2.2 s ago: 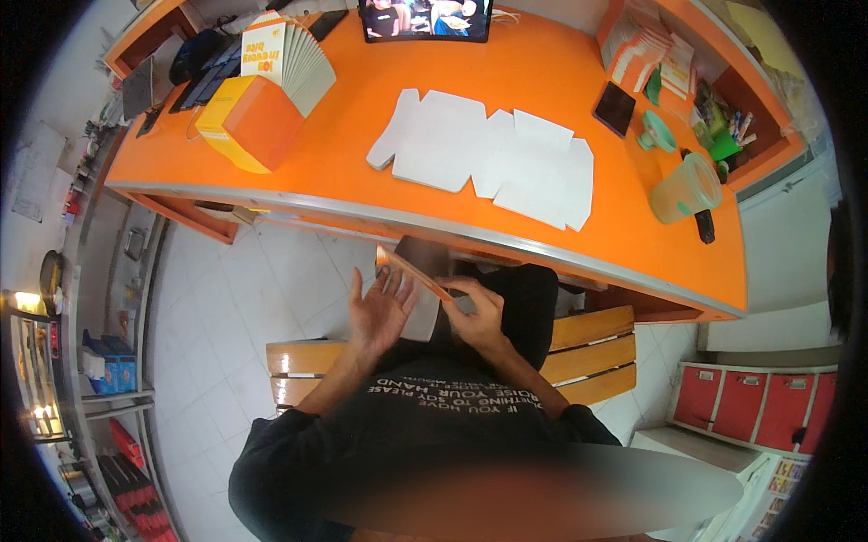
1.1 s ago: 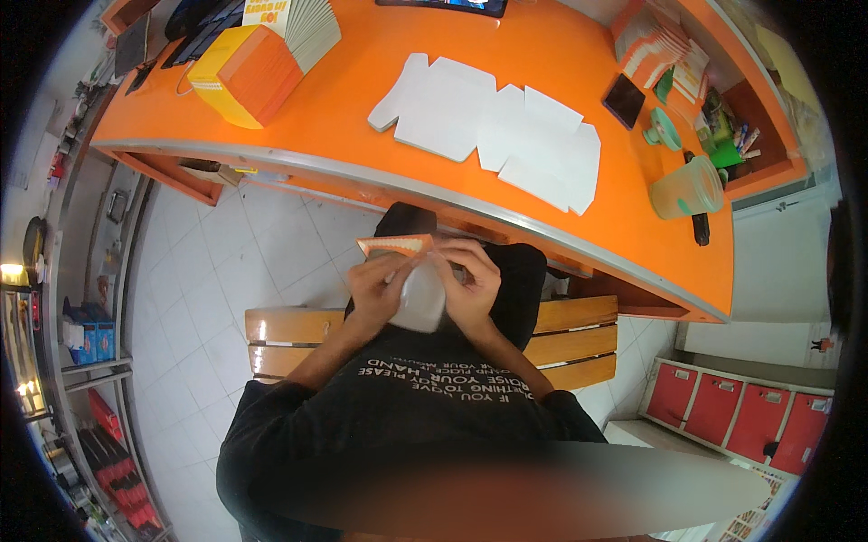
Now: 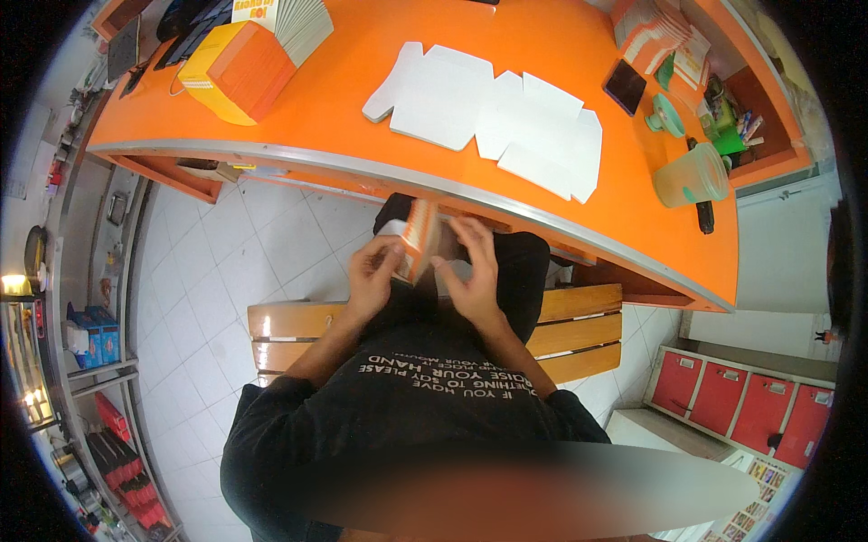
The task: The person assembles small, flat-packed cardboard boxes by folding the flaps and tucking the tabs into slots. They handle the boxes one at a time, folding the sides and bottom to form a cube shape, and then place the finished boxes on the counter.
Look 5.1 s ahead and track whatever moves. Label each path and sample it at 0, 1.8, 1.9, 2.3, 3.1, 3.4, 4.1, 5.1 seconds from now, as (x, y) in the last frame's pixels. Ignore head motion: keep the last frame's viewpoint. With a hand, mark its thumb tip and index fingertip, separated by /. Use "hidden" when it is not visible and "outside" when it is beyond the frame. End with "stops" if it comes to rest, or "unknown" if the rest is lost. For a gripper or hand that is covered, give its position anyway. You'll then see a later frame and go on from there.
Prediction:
printed cardboard food box: (414, 241) (332, 260) (306, 247) (238, 49) hidden hidden hidden hidden
printed cardboard food box: (488, 115) (488, 115) (488, 115) (488, 115) (488, 115) (488, 115) (500, 111) (380, 233)
left hand: (398, 249)/(406, 245) (329, 246)/(302, 202) (296, 221)/(273, 187) (272, 40)/(248, 3) (346, 65)/(342, 9) (506, 164)/(513, 140) (534, 154)/(558, 113) (417, 229)/(421, 208)
right hand: (437, 259)/(444, 228) (406, 289)/(387, 260) (399, 296)/(380, 262) (419, 298)/(410, 271) (555, 182)/(559, 165) (557, 180)/(562, 167) (573, 160)/(571, 165) (534, 241)/(547, 234)

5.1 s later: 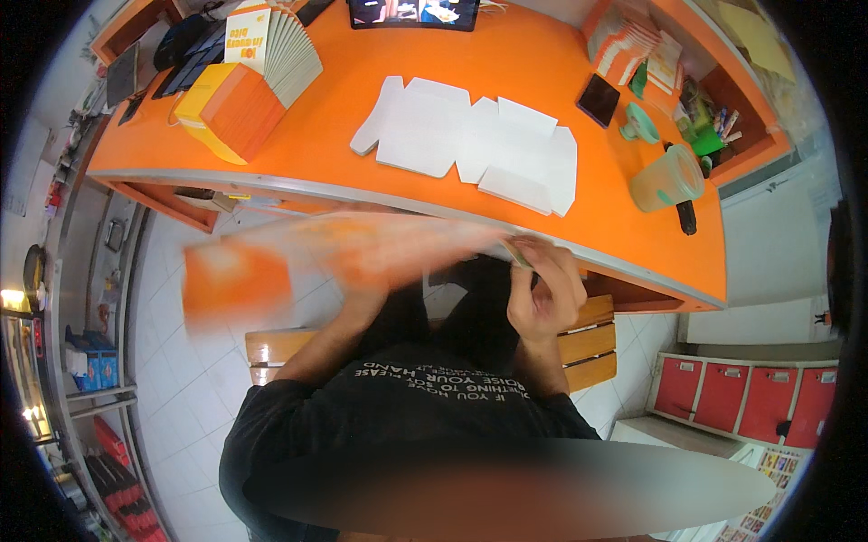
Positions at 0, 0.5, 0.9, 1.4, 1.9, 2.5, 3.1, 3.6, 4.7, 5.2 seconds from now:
printed cardboard food box: (366, 255) (376, 184) (341, 202) (323, 285) (316, 295) (339, 229) (337, 231) (347, 284) (384, 275) (368, 260)
left hand: (402, 251)/(406, 231) (368, 293)/(384, 247) (344, 306)/(353, 258) (329, 323)/(334, 272) (338, 330)/(340, 276) (315, 326)/(311, 273) (371, 296)/(361, 260) (385, 308)/(376, 271) (371, 257)/(386, 252) (368, 278)/(369, 256)
right hand: (510, 255)/(520, 248) (426, 309)/(427, 298) (437, 325)/(442, 318) (416, 310)/(420, 301) (397, 326)/(399, 315) (405, 310)/(436, 257) (427, 298)/(439, 274) (406, 316)/(416, 299) (420, 294)/(413, 269) (398, 298)/(394, 283)

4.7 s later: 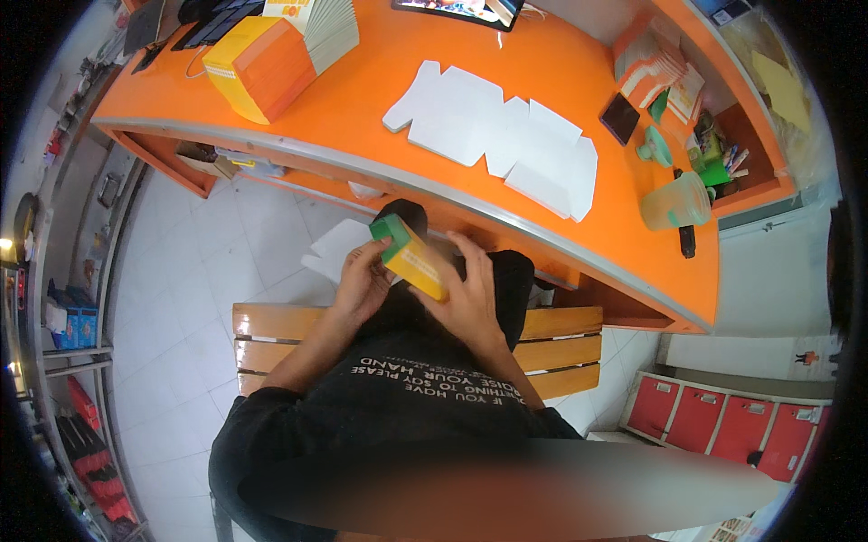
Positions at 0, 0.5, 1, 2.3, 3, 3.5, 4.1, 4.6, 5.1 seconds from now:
printed cardboard food box: (393, 257) (379, 240) (352, 249) (331, 272) (367, 280) (359, 255) (350, 251) (351, 256) (353, 266)
left hand: (381, 238)/(397, 235) (376, 258)/(380, 236) (360, 269)/(356, 258) (366, 284)/(367, 262) (375, 295)/(379, 286) (358, 274)/(364, 265) (359, 262)/(363, 251) (370, 259)/(364, 235) (337, 235)/(350, 228)
right hand: (428, 281)/(426, 254) (406, 283)/(404, 267) (396, 292)/(399, 290) (374, 283)/(372, 272) (370, 275)/(372, 240) (372, 296)/(378, 238) (377, 275)/(379, 262) (384, 252)/(382, 246) (374, 259)/(377, 233)

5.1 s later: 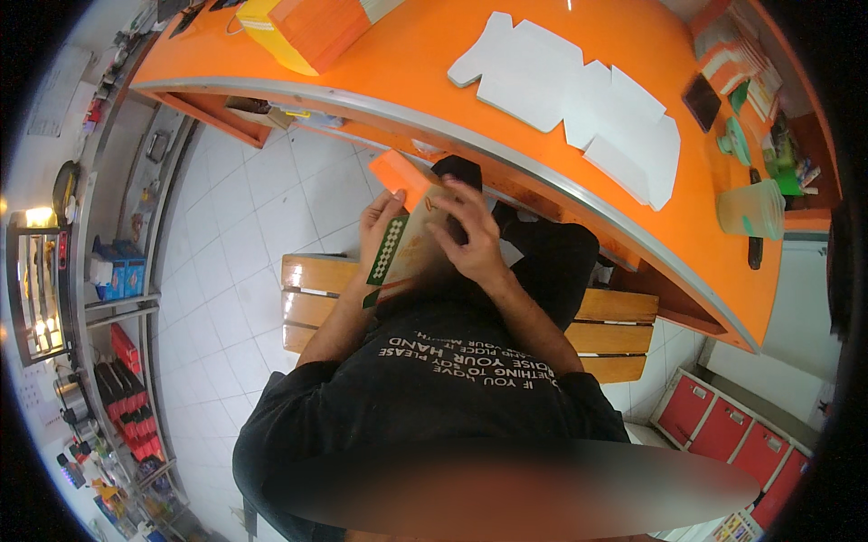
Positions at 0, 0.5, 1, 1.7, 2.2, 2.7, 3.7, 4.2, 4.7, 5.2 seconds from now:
printed cardboard food box: (411, 228) (442, 229) (389, 212) (419, 194) (399, 231) (382, 224) (403, 226) (434, 206) (433, 239) (431, 237)
left hand: (395, 193)/(410, 187) (387, 201)/(410, 196) (391, 212)/(397, 204) (397, 222)/(407, 215) (429, 234)/(439, 233) (435, 241)/(431, 222) (413, 221)/(416, 217) (408, 218)/(430, 206) (431, 233)/(436, 225) (431, 228)/(431, 216)
right hand: (434, 222)/(439, 194) (467, 201)/(480, 186) (444, 220)/(461, 184) (448, 232)/(459, 209) (446, 237)/(446, 225) (446, 233)/(446, 224) (437, 242)/(441, 225) (444, 244)/(444, 233) (467, 218)/(470, 210) (450, 229)/(455, 224)

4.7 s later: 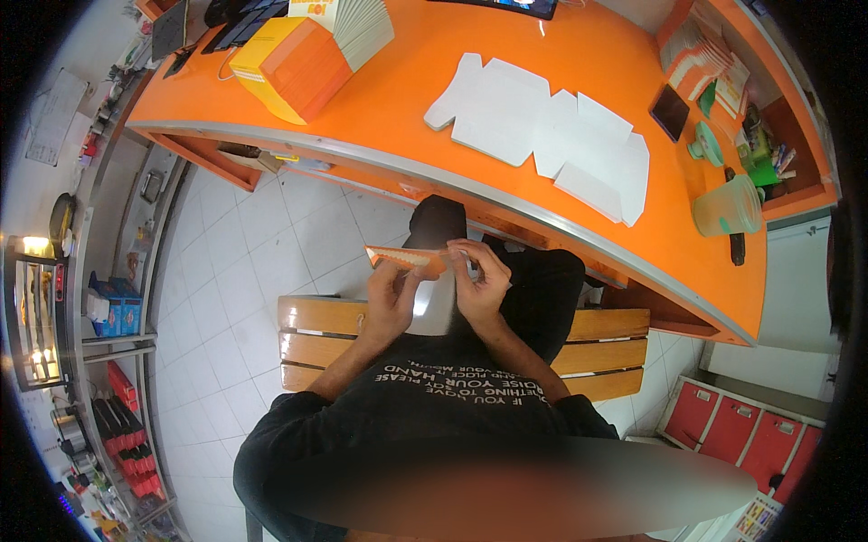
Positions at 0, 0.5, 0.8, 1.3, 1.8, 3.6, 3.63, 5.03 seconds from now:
printed cardboard food box: (420, 275) (418, 273) (413, 270) (408, 268) (412, 259) (469, 283) (469, 280) (391, 258)
left hand: (418, 269)/(422, 262) (418, 265)/(417, 253) (420, 269)/(422, 260) (421, 265)/(421, 254) (423, 257)/(422, 242) (456, 256)/(454, 252) (454, 258)/(451, 252) (403, 241)/(388, 201)
right hand: (451, 253)/(454, 246) (436, 265)/(440, 260) (432, 266)/(435, 257) (438, 262)/(437, 252) (439, 255)/(439, 244) (512, 255)/(512, 278) (514, 259)/(512, 275) (464, 255)/(447, 234)

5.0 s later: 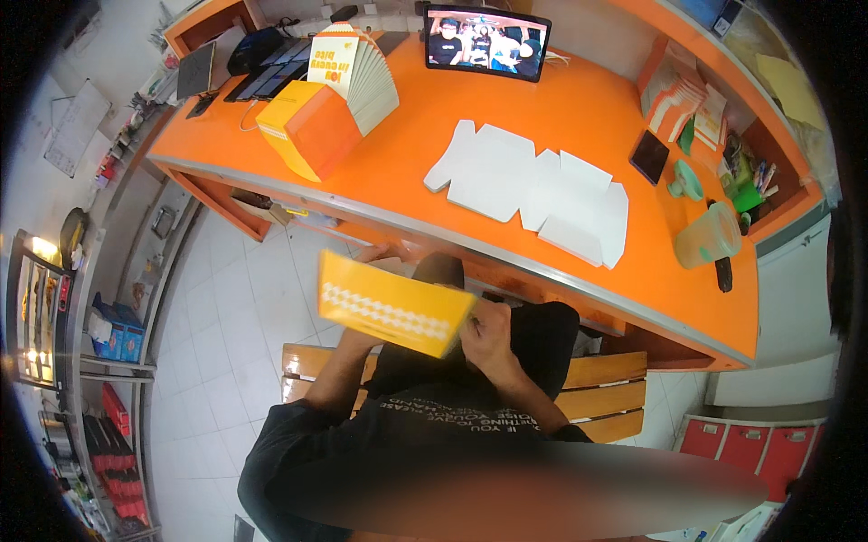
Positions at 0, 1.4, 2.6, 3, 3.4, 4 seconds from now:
printed cardboard food box: (393, 305) (294, 59) (312, 76) stops
left hand: (404, 290)/(391, 254) (310, 110)/(272, 59) (317, 90)/(311, 91) (315, 68)/(306, 59) (455, 172)/(473, 141) (552, 359)/(585, 362)
right hand: (459, 303)/(444, 284) (533, 296)/(550, 280) (573, 263)/(582, 263) (634, 274)/(661, 273) (691, 239)/(733, 226) (693, 212)/(700, 191)

